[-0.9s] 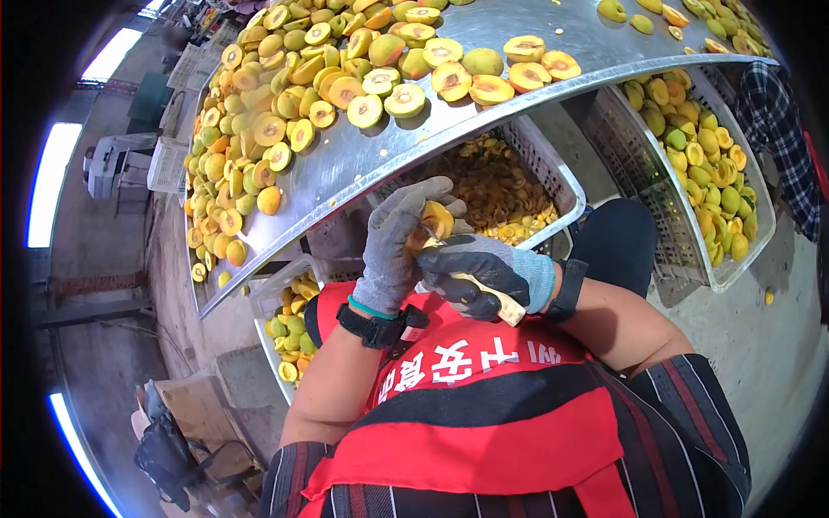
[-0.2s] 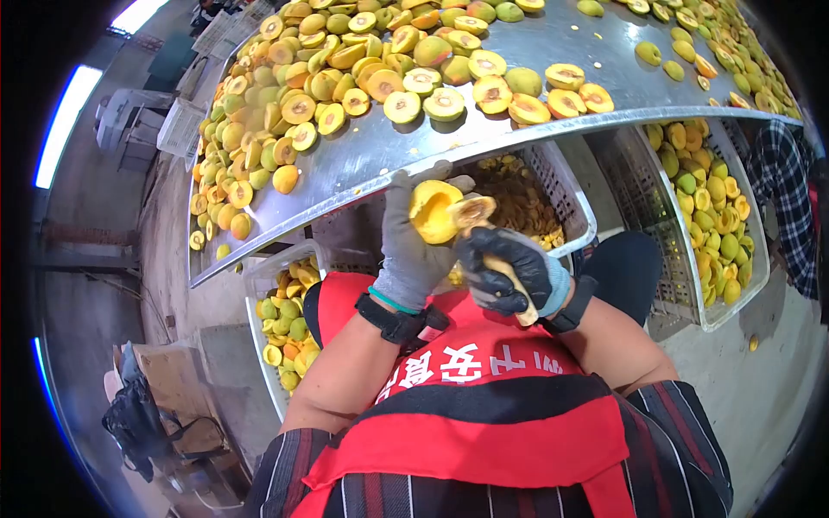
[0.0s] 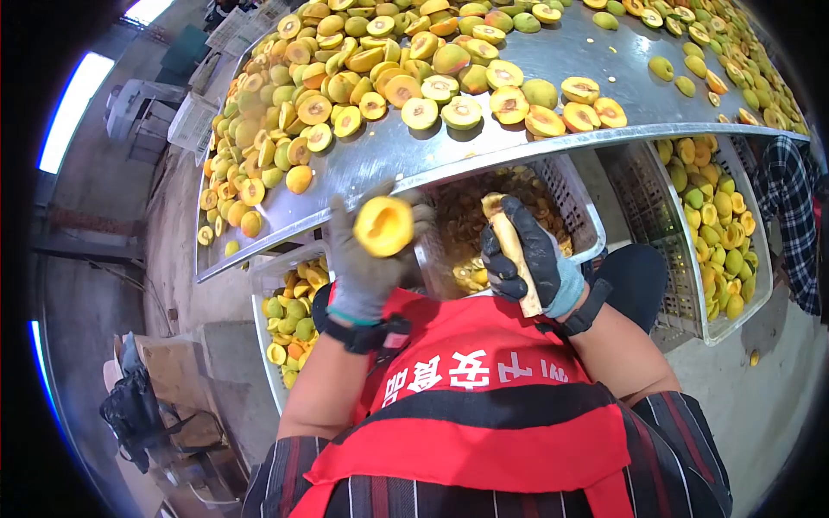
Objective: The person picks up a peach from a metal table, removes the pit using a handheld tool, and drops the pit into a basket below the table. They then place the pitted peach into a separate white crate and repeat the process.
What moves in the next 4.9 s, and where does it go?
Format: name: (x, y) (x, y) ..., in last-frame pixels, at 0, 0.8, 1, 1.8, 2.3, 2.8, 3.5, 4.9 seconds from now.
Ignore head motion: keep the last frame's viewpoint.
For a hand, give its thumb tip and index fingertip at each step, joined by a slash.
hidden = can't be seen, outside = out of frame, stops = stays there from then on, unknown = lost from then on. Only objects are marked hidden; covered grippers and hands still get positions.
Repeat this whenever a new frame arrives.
wooden-handled pitting tool: (510, 253) (510, 241) (511, 242) (506, 248) (495, 244) (499, 242) (490, 260) (482, 242)
green-yellow peach half: (420, 113) (426, 110) (428, 129) (463, 229) (447, 221) (463, 225) (468, 222) (458, 222)
left hand: (333, 197)/(392, 182) (426, 132)/(417, 97) (431, 151)/(430, 126) (439, 203)/(454, 181) (409, 201)/(441, 188) (446, 210)/(463, 187) (475, 213)/(476, 198) (437, 211)/(450, 191)
right hand: (512, 204)/(493, 246) (509, 196)/(487, 227) (509, 197)/(487, 225) (476, 237)/(474, 237) (477, 246)/(484, 248) (481, 239)/(486, 252) (470, 259)/(469, 264) (470, 251)/(490, 240)

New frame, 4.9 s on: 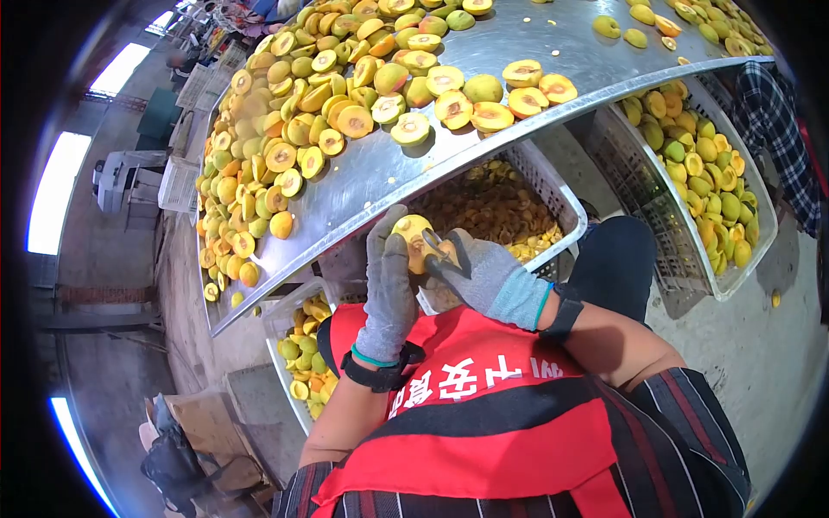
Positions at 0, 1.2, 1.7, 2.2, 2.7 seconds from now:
wooden-handled pitting tool: (446, 254) (463, 283) (432, 273) (383, 278) (428, 331)
green-yellow peach half: (413, 242) (409, 251) (394, 262) (349, 263) (347, 273)
left hand: (390, 237)/(403, 213) (409, 257)/(405, 211) (400, 281)/(382, 227) (329, 264)/(346, 226) (350, 278)/(331, 235)
right hand: (434, 266)/(455, 250) (433, 288)/(443, 299) (414, 292)/(407, 270) (374, 294)/(382, 274) (369, 308)/(369, 287)

